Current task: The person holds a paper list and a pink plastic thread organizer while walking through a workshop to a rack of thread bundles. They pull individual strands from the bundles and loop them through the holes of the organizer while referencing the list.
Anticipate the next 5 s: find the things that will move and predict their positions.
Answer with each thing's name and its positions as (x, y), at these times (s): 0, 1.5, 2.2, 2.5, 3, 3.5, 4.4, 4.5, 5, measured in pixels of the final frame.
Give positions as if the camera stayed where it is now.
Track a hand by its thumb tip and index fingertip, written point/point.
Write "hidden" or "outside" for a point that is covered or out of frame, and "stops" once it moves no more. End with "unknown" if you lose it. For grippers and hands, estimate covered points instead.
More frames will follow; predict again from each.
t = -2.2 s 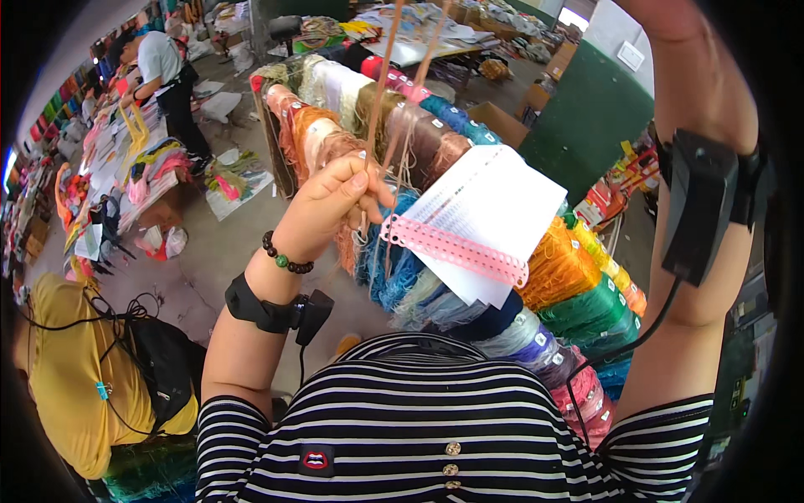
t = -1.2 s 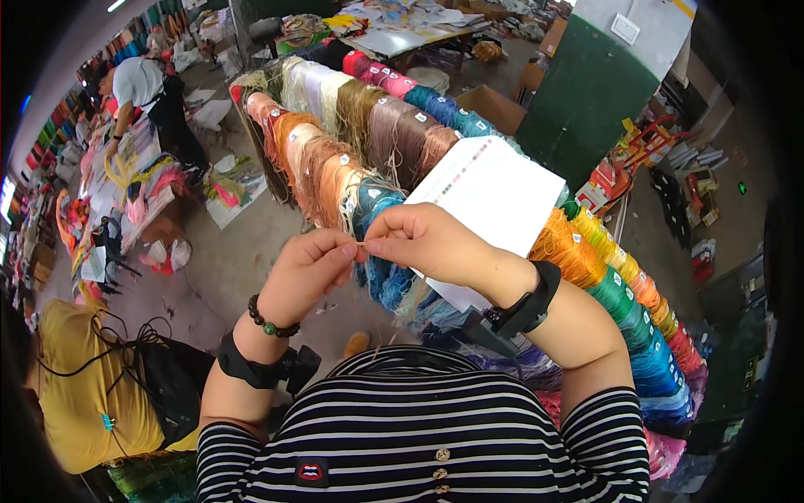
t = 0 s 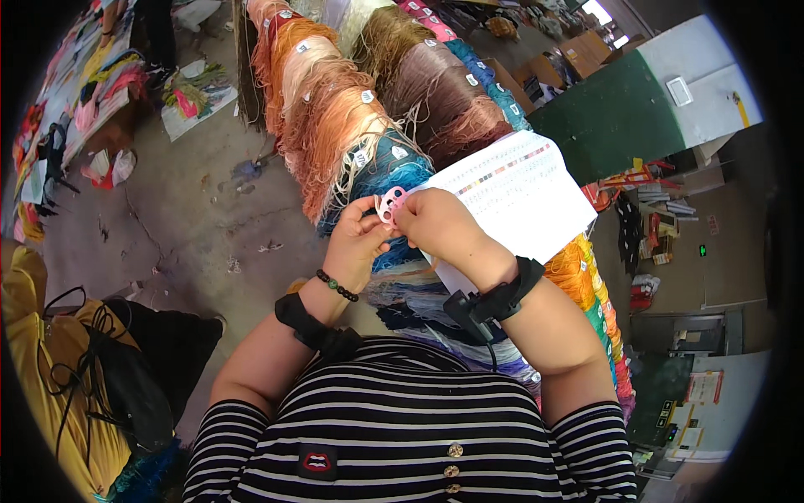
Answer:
pink plastic thread organizer: (421, 226) (466, 248) (441, 254) (432, 276) (491, 310) (564, 355) (553, 374) (570, 355) (514, 182)
white paper list: (500, 207) (500, 207) (500, 207) (500, 207) (500, 207) (500, 207) (490, 228) (505, 204) (464, 112)
light peach thread strand: (397, 230) (447, 261) (446, 254) (455, 265) (381, 241) (416, 283) (591, 290) (609, 263) (586, 169)
left hand: (389, 225)/(382, 203) (381, 223)/(381, 197) (386, 243)/(392, 202) (367, 262)/(381, 216) (258, 176)/(276, 186) (281, 164)/(308, 202) (463, 184)/(464, 181) (474, 153)/(475, 156) (424, 80)/(423, 85)
right hand: (397, 213)/(402, 228) (405, 210)/(400, 210) (409, 237)/(420, 212) (425, 235)/(430, 224) (498, 282)/(503, 273) (586, 341)/(587, 341) (585, 349)/(575, 330) (603, 334)/(598, 315) (537, 173)/(534, 171)

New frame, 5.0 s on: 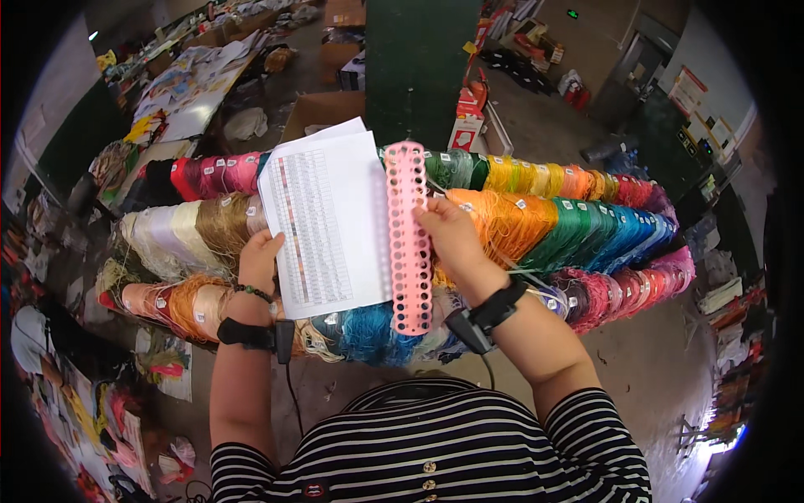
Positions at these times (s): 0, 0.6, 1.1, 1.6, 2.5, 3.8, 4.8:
pink plastic thread organizer: (408, 239) (388, 255) stops
light peach thread strand: (438, 187) (465, 222) (422, 226) stops
left hand: (280, 234)/(284, 234) (269, 238)/(279, 235) (274, 233)/(286, 230) (199, 323)/(198, 320) (200, 328)/(197, 326) (223, 339)/(220, 337) (264, 340)/(260, 329)
right hand: (415, 212)/(411, 210) (395, 241)/(397, 239) (423, 271)/(429, 256) (426, 272)/(430, 272) (423, 276)/(426, 276) (427, 276)/(429, 272) (282, 335)/(254, 323)

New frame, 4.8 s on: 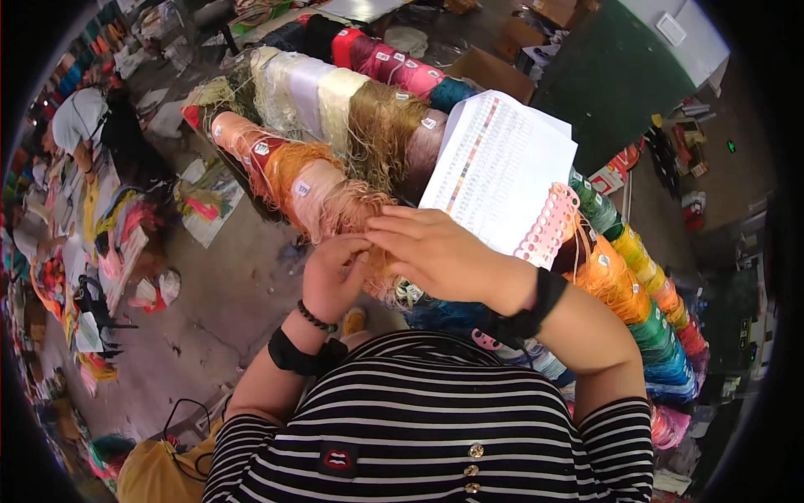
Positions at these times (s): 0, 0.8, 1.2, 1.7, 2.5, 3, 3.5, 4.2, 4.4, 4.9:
brownish pink thread strands: hidden hidden hidden hidden (363, 234) (353, 238) (293, 235) (162, 222) (276, 232) (341, 241)
left hand: (362, 254)/(365, 242) (358, 240)/(356, 236) (348, 239)/(348, 234) (357, 227)/(354, 225) (352, 232)/(350, 233) (338, 224)/(339, 228) (251, 214)/(261, 218) unknown
right hand: (398, 267)/(378, 237) (395, 244)/(387, 235) (392, 244)/(381, 230) stops

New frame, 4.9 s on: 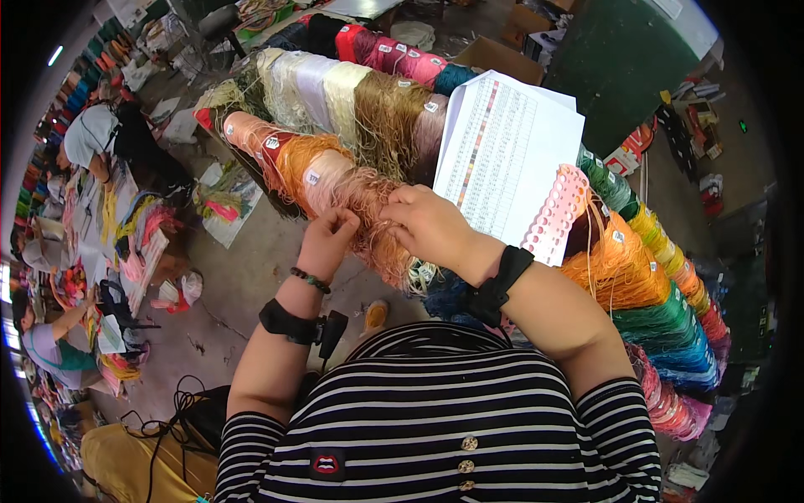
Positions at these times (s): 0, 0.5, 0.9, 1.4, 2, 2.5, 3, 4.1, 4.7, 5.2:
brownish pink thread strands: (354, 229) (367, 228) (347, 232) (335, 235) (347, 231) (355, 230) (369, 229) hidden (331, 210) (364, 215)
left hand: (359, 222)/(359, 224) (365, 221)/(361, 223) (344, 227)/(345, 228) (332, 220)/(337, 221) (341, 217)/(344, 215) (349, 225)/(356, 235) (364, 225)/(366, 224) unknown
right hand: (399, 231)/(387, 216) (401, 227)/(388, 217) (399, 230)/(387, 217) (399, 227)/(388, 219) (399, 229)/(388, 216) (400, 227)/(389, 218) (400, 227)/(388, 217) (392, 228)/(383, 215) (350, 219)/(346, 211) (379, 204)/(368, 206)

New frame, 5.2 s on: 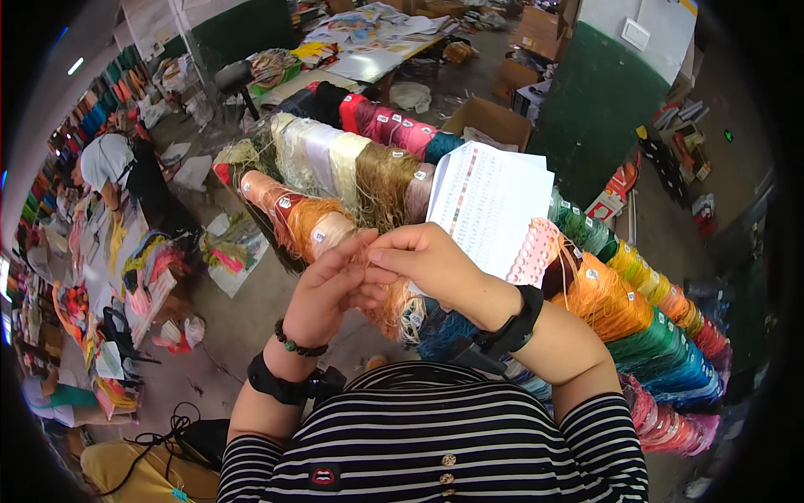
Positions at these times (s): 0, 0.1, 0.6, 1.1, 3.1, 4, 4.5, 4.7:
pink plastic thread organizer: (521, 279) (521, 279) (521, 279) (521, 279) (521, 279) (513, 293) stops
brownish pink thread strands: (363, 267) (363, 269) (362, 260) (521, 324) (569, 298) (533, 241) (536, 234) (534, 229)
left hand: (358, 270)/(369, 236) (360, 271)/(371, 236) (387, 277)/(387, 235) (350, 271)/(350, 268) (570, 272)/(578, 287) (521, 229)/(519, 229) (529, 236)/(532, 221) (526, 235)/(530, 218)
right hand: (374, 258)/(366, 259) (375, 257)/(367, 259) (375, 271)/(374, 271) (701, 233)/(694, 252) (582, 321)/(583, 322) (538, 241)/(534, 250) (543, 232)/(538, 248) (540, 229)/(539, 246)

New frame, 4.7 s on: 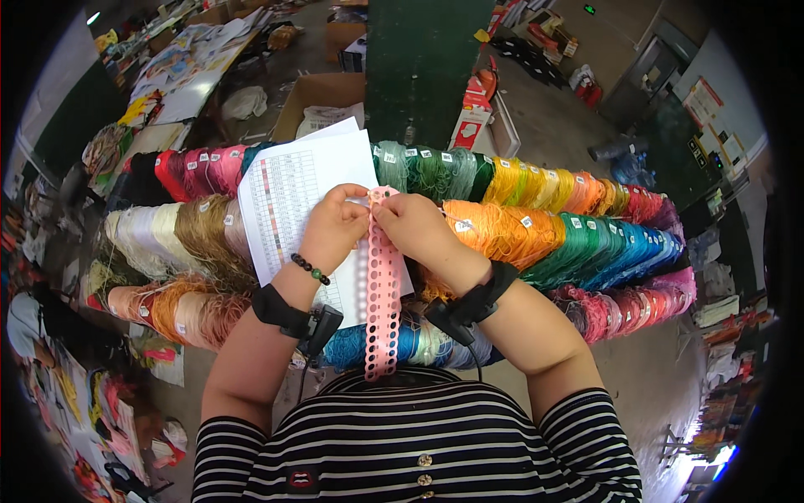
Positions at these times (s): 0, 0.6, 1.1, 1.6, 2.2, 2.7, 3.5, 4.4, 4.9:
pink plastic thread organizer: (383, 282) (382, 282) (387, 287) (415, 277) (421, 310) (496, 258) (452, 267) (448, 271) (373, 323)
brownish pink thread strands: (372, 210) (359, 214) (391, 227) (425, 257) (346, 300) (336, 247) (398, 307) (390, 336) (322, 365)
left hand: (366, 220)/(365, 199) (345, 213)/(337, 195) (388, 245)/(391, 210) (370, 252)/(379, 206) (280, 290)/(276, 266) (146, 291)/(158, 291) (175, 341)/(180, 340) (190, 329)/(194, 330) (189, 336)/(192, 337)
right hand: (376, 210)/(386, 225) (383, 209)/(385, 218) (407, 217)/(405, 220) (427, 238)/(425, 250) (433, 291)/(436, 290) (517, 201)/(515, 213) (469, 211)/(483, 226) (470, 211)/(479, 218) (301, 250)/(312, 244)

